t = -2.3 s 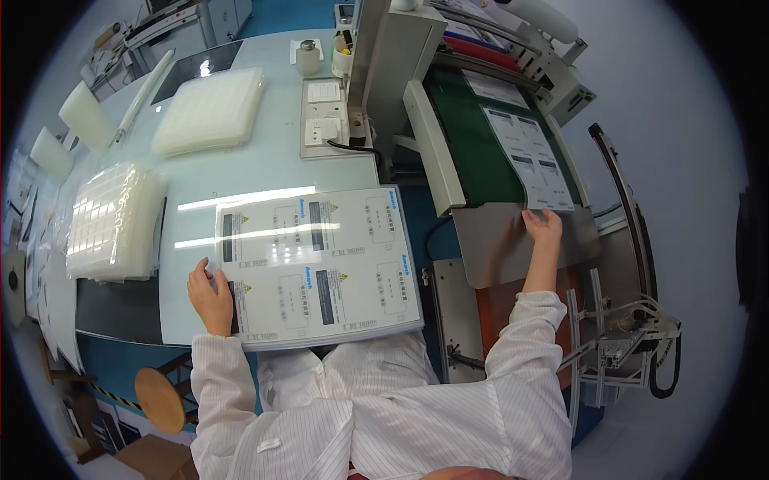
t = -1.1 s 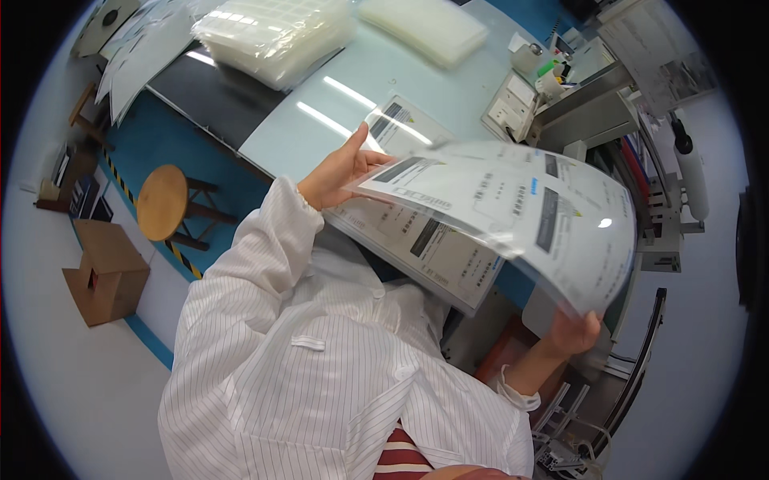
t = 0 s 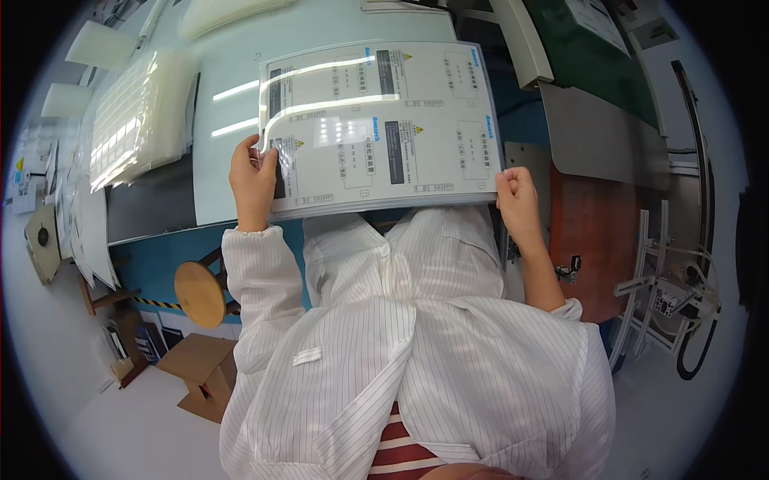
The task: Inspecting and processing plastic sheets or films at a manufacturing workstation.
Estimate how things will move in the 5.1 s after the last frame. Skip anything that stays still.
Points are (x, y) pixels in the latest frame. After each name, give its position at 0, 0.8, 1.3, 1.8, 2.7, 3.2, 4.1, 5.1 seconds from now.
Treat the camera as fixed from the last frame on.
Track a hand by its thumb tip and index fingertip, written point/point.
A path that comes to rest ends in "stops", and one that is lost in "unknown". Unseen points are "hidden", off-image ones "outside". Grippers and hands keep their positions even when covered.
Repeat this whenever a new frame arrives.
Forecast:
printed plastic sheet: (597, 22) (597, 22) (597, 22) (614, 56) hidden (354, 129) (378, 126) (385, 117)
left hand: (273, 150)/(260, 138) (272, 135)/(254, 124) (271, 134)/(254, 123) (268, 139)/(249, 129) (272, 127)/(259, 117) (271, 148)/(275, 139) (272, 154)/(260, 143) (288, 131)/(266, 118)
right hand: (498, 176)/(500, 181) (594, 122)/(588, 114) (621, 115)/(614, 111) (625, 118)/(616, 116) unknown

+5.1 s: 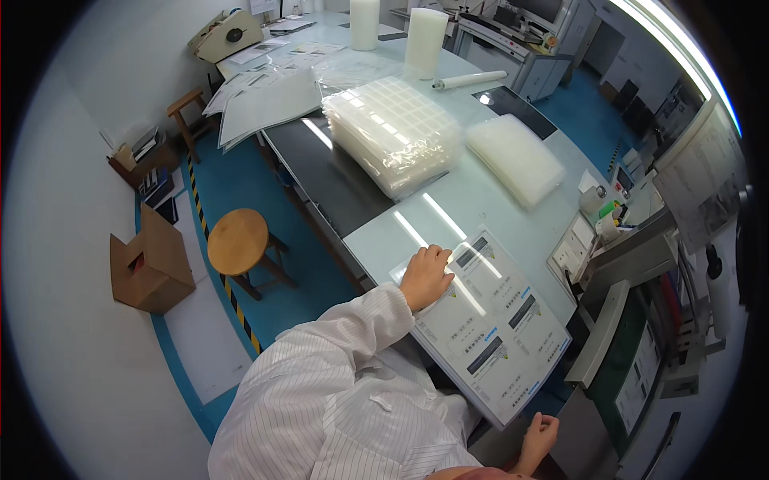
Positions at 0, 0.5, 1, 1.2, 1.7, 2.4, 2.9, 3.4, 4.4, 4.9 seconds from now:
printed plastic sheet: (637, 378) (637, 378) (657, 429) (658, 434) (649, 427) (643, 420) (641, 410) (637, 412) (606, 360) (489, 319)
left hand: (449, 276)/(449, 254) (443, 273)/(446, 253) (434, 265)/(439, 247) (432, 262)/(435, 245) (432, 260)/(436, 244) (431, 260)/(435, 244) (432, 263)/(437, 247) (431, 261)/(436, 245) (440, 266)/(444, 252) (440, 268)/(441, 267)
right hand: (536, 416)/(543, 420) (599, 430)/(594, 428) (597, 438)/(590, 439) (598, 445)/(592, 446) (602, 447)/(597, 447) (601, 441)/(599, 443) (602, 431)/(602, 434) (600, 416)/(604, 417) (583, 421)/(590, 407) (500, 410)/(501, 389)

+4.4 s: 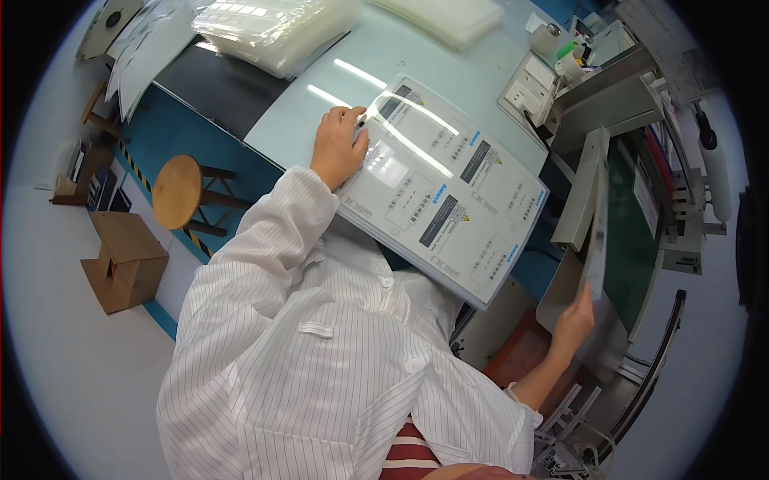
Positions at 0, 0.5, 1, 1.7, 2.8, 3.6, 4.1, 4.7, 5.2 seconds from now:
printed plastic sheet: (598, 222) (437, 180) (438, 180) (442, 187) stops
printed plastic sheet: (645, 198) (645, 198) (645, 198) (645, 198) (645, 198) (645, 198) (628, 254) (627, 263) (620, 178)
left hand: (361, 131)/(362, 115) (359, 133)/(363, 131) (347, 141)/(348, 130) (362, 144)/(359, 125) (355, 136)/(354, 118) (346, 132)/(347, 115) (347, 132)/(349, 115) (358, 134)/(357, 118) (369, 133)/(380, 137)
right hand: (582, 296)/(587, 279) (479, 289)/(474, 263) (469, 289)/(470, 263) (461, 286)/(474, 262) (564, 287)/(572, 281) (612, 294)/(605, 288) (614, 302)/(606, 296) (630, 298)/(631, 294) (644, 308)/(662, 280)

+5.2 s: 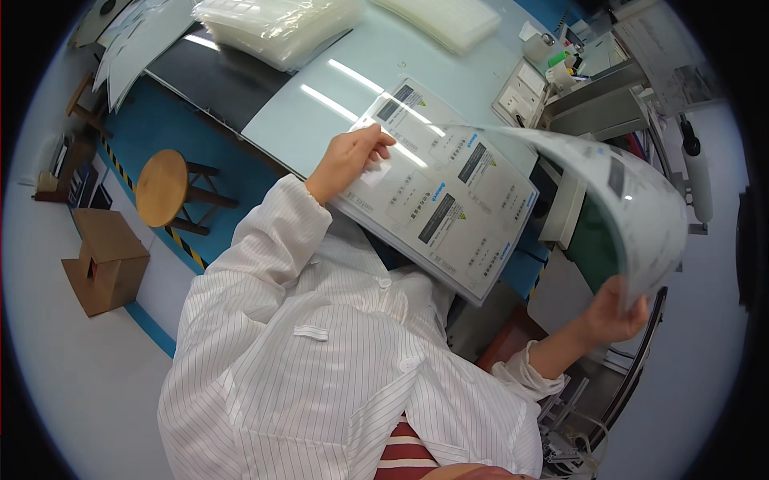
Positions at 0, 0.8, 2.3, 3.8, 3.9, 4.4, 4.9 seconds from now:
printed plastic sheet: (607, 180) (435, 186) (431, 187) (431, 187) (431, 187) (431, 187) hidden
printed plastic sheet: (633, 206) (633, 206) (633, 206) (611, 269) (614, 263) (621, 182) (442, 195)
left hand: (374, 130)/(383, 134) (347, 140)/(341, 129) (351, 126)/(346, 111) (349, 128)/(348, 114) (350, 129)/(348, 115) (378, 121)/(380, 117) (363, 146)/(370, 142)
right hand: (632, 297)/(648, 272) (486, 282)/(489, 289) (561, 284)/(563, 281) (595, 303)/(592, 302) (612, 297)/(608, 295) (651, 301)/(666, 275) (503, 303)/(502, 301)

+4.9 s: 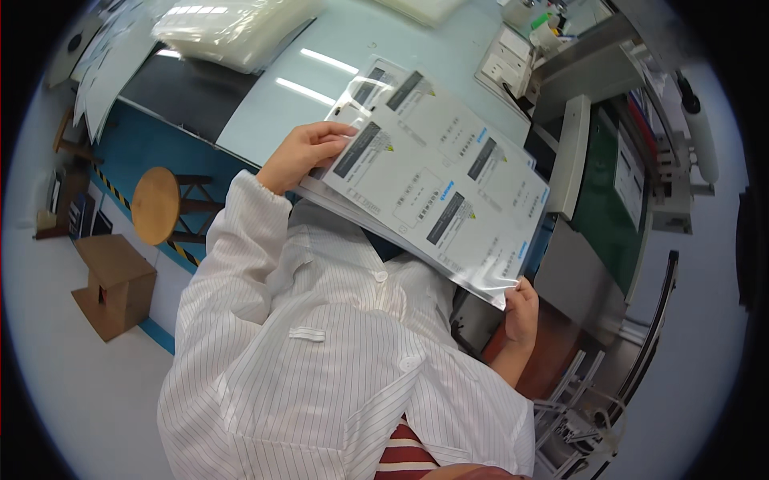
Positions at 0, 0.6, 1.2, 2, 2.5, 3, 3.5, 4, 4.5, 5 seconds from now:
printed plastic sheet: (630, 180) (630, 180) (630, 180) (630, 180) (635, 243) (656, 245) (513, 174) (438, 172) stops
left hand: (347, 143)/(355, 136) (319, 152)/(321, 140) (327, 144)/(324, 132) (341, 125)/(330, 105) (340, 127)/(330, 107) (347, 128)/(339, 108) (329, 104)/(384, 138) (332, 144)/(328, 132) (326, 154)/(317, 138) (327, 152)/(317, 134)
right hand: (512, 288)/(510, 286) (496, 275)/(497, 282) (497, 275)/(500, 281) (605, 271)/(595, 267) (603, 279)/(598, 275) (665, 271)/(665, 271) (609, 294)/(620, 267) (495, 276)/(491, 287) stops

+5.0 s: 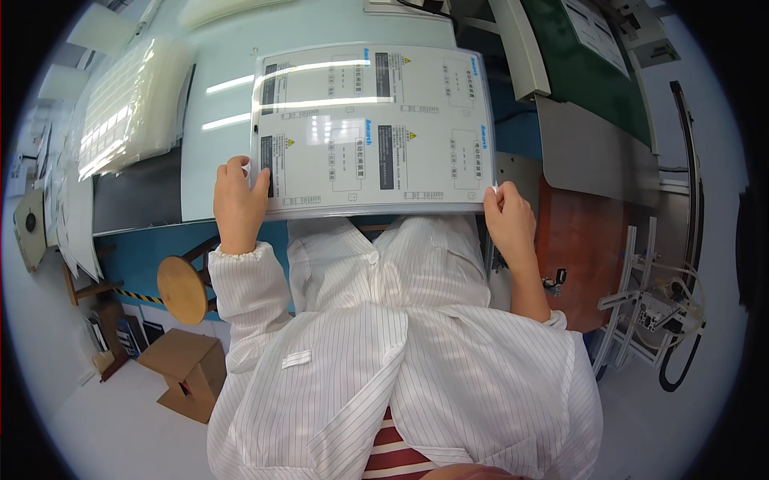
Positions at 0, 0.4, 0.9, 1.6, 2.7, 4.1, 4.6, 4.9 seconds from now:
printed plastic sheet: (594, 31) (594, 31) (594, 31) (621, 86) (629, 130) (611, 122) (357, 54) (335, 135)
left hand: (262, 169)/(245, 160) (264, 140)/(245, 131) (263, 135)/(242, 124) (259, 136)/(243, 127) (263, 136)/(246, 125) (267, 135)/(250, 124) (240, 125)/(277, 119) (241, 135)/(268, 128)
right hand: (492, 190)/(502, 204) (503, 182)/(517, 196) (610, 136)/(602, 136) (619, 138)/(610, 139) (609, 187)/(605, 191) (609, 158)/(611, 161) (533, 195)/(514, 151) (504, 195)/(492, 170)

